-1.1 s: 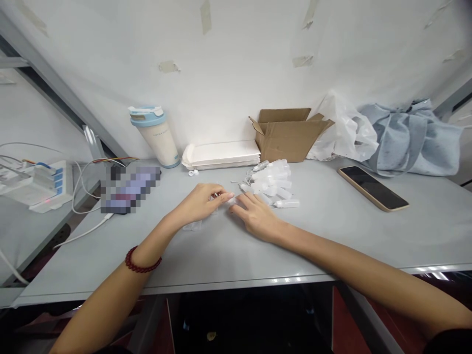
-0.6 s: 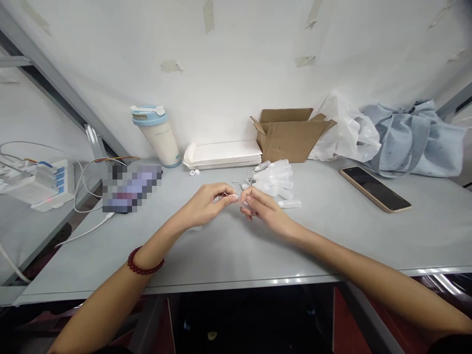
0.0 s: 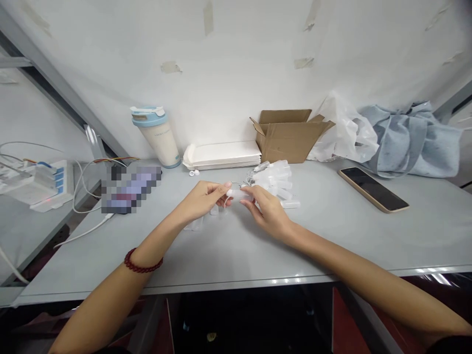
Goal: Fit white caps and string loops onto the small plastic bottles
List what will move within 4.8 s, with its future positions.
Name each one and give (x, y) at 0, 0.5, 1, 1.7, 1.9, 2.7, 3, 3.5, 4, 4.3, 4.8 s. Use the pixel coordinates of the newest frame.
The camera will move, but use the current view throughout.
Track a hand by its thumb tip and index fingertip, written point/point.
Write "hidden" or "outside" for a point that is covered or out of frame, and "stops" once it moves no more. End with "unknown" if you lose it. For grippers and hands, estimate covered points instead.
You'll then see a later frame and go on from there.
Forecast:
small translucent plastic bottle with string loop: (237, 195) (240, 196) (244, 200) (241, 196) (241, 198) (239, 208) (243, 207) (243, 207) hidden hidden hidden
small translucent plastic bottle with string loop: (198, 224) (198, 224) (198, 224) (198, 224) (198, 224) (198, 224) (197, 219) (209, 210) (226, 198) (225, 200) (228, 203)
small white cap: (229, 193) (232, 196) (236, 199) (233, 194) (235, 196) (234, 203) (236, 202) (236, 202) hidden hidden hidden
small white cap: (192, 173) (192, 173) (192, 173) (192, 173) (192, 174) (194, 178) (197, 180) (202, 179) (214, 184) (221, 189) (224, 197)
left hand: (233, 184)/(228, 206) (237, 191)/(232, 207) (240, 199)/(236, 211) (223, 178)/(224, 185) (197, 172)/(200, 173) (195, 180)/(199, 177) (200, 182)/(199, 183) (208, 181)/(201, 182) (219, 186)/(217, 186) (224, 193)/(227, 193) (229, 197)/(229, 204)
right hand: (243, 200)/(240, 192) (246, 200)/(239, 193) (246, 192)/(257, 206) (243, 198)/(241, 199) (241, 203)/(243, 199) (231, 213)/(237, 205) (201, 226)/(202, 214) (208, 228)/(211, 223) (233, 213)/(228, 210) (237, 215)/(227, 214) (243, 205)/(241, 207)

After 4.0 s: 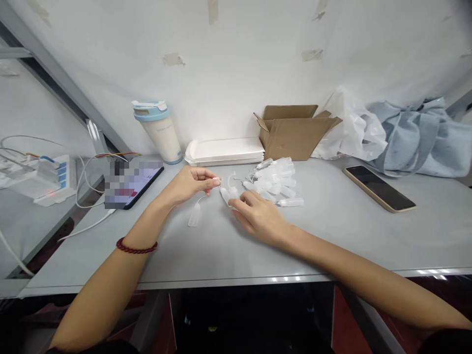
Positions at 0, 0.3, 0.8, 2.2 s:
small translucent plastic bottle with string loop: (231, 195) (232, 196) (234, 199) (247, 195)
small white cap: (218, 180) (225, 186) (229, 194) (235, 191)
left hand: (223, 183)/(221, 183) (227, 189)/(231, 190) (233, 194)/(232, 201) (241, 191)/(238, 194)
right hand: (237, 210)/(231, 207) (241, 213)/(231, 211) (247, 203)/(245, 204) (248, 190)/(249, 190)

